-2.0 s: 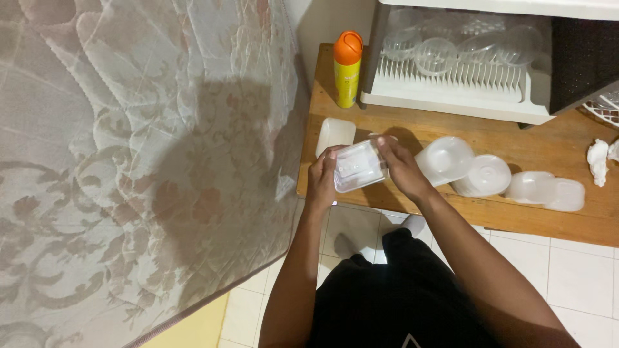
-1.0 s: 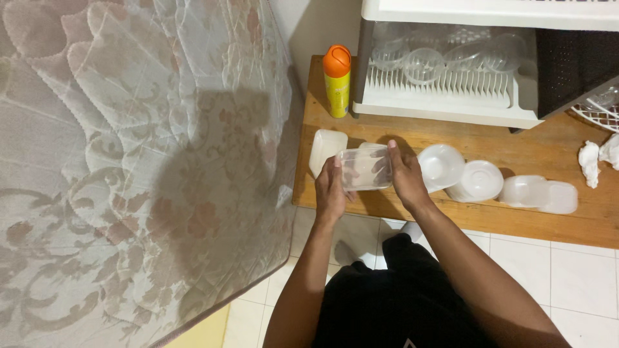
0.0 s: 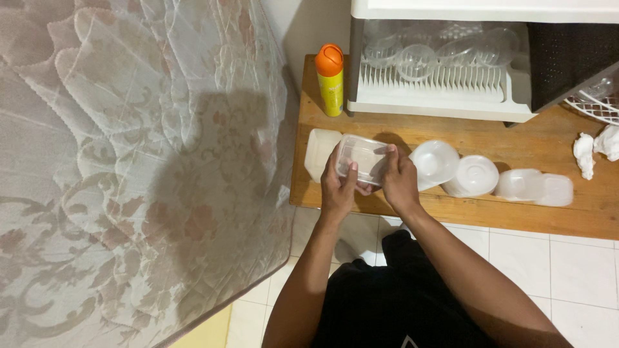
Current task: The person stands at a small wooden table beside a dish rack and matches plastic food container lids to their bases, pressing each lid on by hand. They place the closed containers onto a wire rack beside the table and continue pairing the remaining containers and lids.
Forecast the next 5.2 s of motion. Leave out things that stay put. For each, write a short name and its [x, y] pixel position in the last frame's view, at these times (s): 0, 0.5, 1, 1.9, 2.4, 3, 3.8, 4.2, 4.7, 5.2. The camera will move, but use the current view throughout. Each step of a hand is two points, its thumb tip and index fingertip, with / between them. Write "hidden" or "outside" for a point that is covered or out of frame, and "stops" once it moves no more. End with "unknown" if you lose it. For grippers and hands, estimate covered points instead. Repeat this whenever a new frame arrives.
clear rectangular container with lid: [363, 160] [376, 154] [434, 91] outside outside outside outside outside outside outside
left hand: [355, 164]/[345, 142] [352, 151]/[366, 154] [408, 101]/[399, 79] outside outside outside outside outside outside [478, 3]/outside
right hand: [392, 145]/[378, 154] [412, 140]/[398, 155] [473, 100]/[493, 76] outside outside outside outside outside outside outside

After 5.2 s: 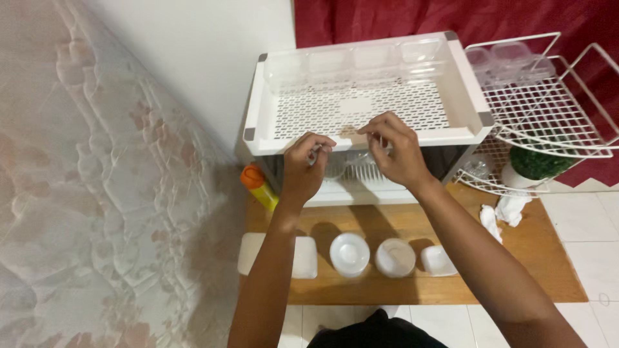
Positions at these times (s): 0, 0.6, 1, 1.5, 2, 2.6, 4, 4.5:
clear rectangular container base: hidden [257, 247] [260, 251] [255, 255] [271, 266] [283, 264] [290, 269] [293, 248]
clear rectangular lid: hidden [295, 256] [300, 252] [294, 252] [275, 262] [285, 262] [290, 266] [293, 245]
left hand: [324, 148]/[331, 145] [267, 253]/[239, 236] [277, 270]/[240, 254] [274, 274]/[235, 258] [287, 287]/[256, 258] [265, 265]/[271, 252] [267, 256]/[279, 255] [285, 271]/[290, 262]
right hand: [371, 137]/[361, 131] [291, 265]/[289, 231] [307, 274]/[298, 231] [290, 269]/[293, 226] [275, 290]/[266, 242] [280, 296]/[267, 250] [299, 270]/[295, 265] [306, 254]/[303, 253]

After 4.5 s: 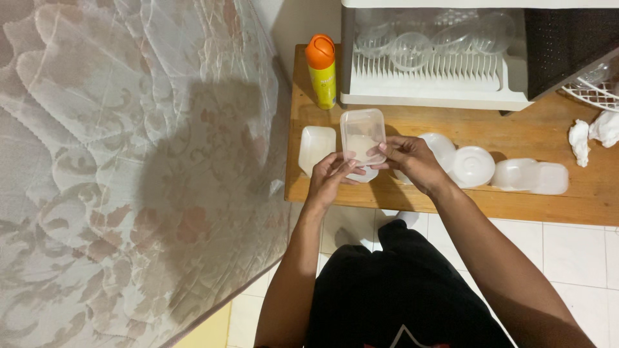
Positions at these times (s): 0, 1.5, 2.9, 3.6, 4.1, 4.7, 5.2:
clear rectangular container base: [364, 138] [421, 6] outside outside outside stops
clear rectangular lid: [364, 134] outside outside outside outside stops
left hand: [353, 161]/[355, 155] [404, 24]/[380, 21] outside outside outside [457, 112]/[458, 89] [435, 163]/[424, 112]
right hand: [381, 144]/[372, 145] [431, 46]/outside outside outside outside [467, 140]/[476, 111] [452, 174]/[478, 135]

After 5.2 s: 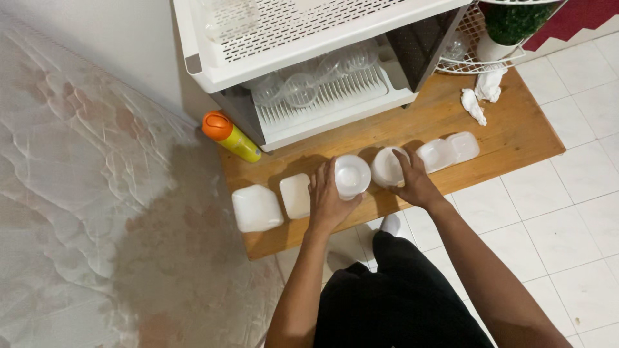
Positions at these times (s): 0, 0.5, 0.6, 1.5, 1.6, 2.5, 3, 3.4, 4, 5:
clear round container base: [350, 176] [354, 177] [357, 180] [388, 163] [391, 162] [396, 177] [394, 183] [389, 174] [392, 160] [404, 151]
clear round lid: [391, 165] [395, 166] [401, 164] [394, 157] [397, 156] [395, 176] [393, 181] [388, 171] [392, 156] [404, 147]
left hand: [363, 195]/[335, 156] [367, 197]/[338, 159] [368, 198]/[339, 158] [396, 191]/[369, 146] [396, 191]/[370, 145] [370, 171]/[372, 172] [374, 163]/[377, 167] [364, 160]/[370, 166] [391, 173]/[374, 148] [383, 159]/[376, 142]
right hand: [389, 190]/[395, 150] [395, 184]/[404, 146] [396, 182]/[407, 143] [396, 191]/[388, 147] [398, 191]/[389, 146] [404, 159]/[397, 166] [396, 165]/[390, 172] [403, 171]/[391, 163] [407, 153]/[392, 152] [417, 166]/[403, 146]

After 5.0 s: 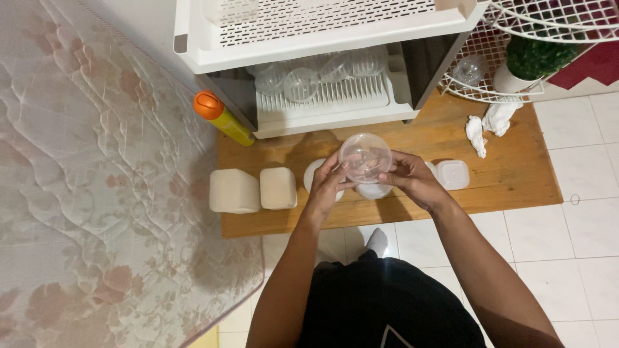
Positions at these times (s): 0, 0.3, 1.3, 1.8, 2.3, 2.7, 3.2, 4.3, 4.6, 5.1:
clear round container base: [365, 160] [377, 149] [373, 89] [371, 81] [369, 73] [367, 66] stops
clear round lid: [365, 157] [377, 145] [372, 84] hidden hidden hidden [367, 61] stops
clear round container base: hidden [326, 174] [326, 174] [326, 174] [326, 174] [326, 174] [326, 174] [317, 178] [324, 176] [332, 186]
clear round lid: hidden [373, 176] [373, 176] [373, 176] [373, 176] [373, 176] [373, 176] [365, 171] [362, 163] [340, 184]
left hand: [348, 164]/[349, 146] [361, 154]/[358, 134] [350, 102]/[330, 87] [337, 91]/[323, 81] [331, 86]/[328, 84] [334, 95]/[332, 88] [336, 125]/[332, 118] [330, 198]/[300, 160] [335, 201]/[307, 155] [339, 213]/[322, 170]
right hand: [379, 178]/[372, 155] [394, 164]/[385, 143] [389, 97]/[382, 97] [366, 49]/[363, 49] [369, 52]/[364, 53] [373, 74]/[367, 72] [372, 146]/[370, 138] [358, 189]/[368, 144] [348, 190]/[360, 139] [331, 216]/[333, 161]

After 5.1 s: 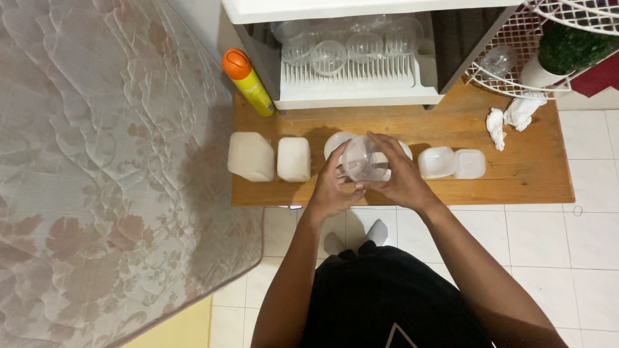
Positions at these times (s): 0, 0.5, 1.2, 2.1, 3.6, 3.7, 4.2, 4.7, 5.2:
clear round container base: [359, 160] [363, 170] [364, 169] [366, 174] [364, 152] [361, 151] [362, 147] [370, 118] [360, 84]
clear round lid: [368, 158] [364, 168] [364, 167] [366, 171] [363, 150] [360, 149] [361, 146] [370, 114] [360, 78]
left hand: [364, 187]/[351, 143] [347, 162]/[346, 157] [348, 148]/[348, 154] [358, 142]/[360, 147] [344, 147]/[345, 143] [339, 146]/[340, 143] [341, 144]/[340, 138] [349, 124]/[349, 115] [342, 88]/[340, 81]
right hand: [357, 188]/[366, 132] [374, 155]/[368, 141] [374, 155]/[365, 157] [375, 149]/[370, 159] [386, 144]/[373, 137] [382, 148]/[376, 134] [379, 159]/[381, 146] [393, 124]/[392, 114] [379, 85]/[381, 72]

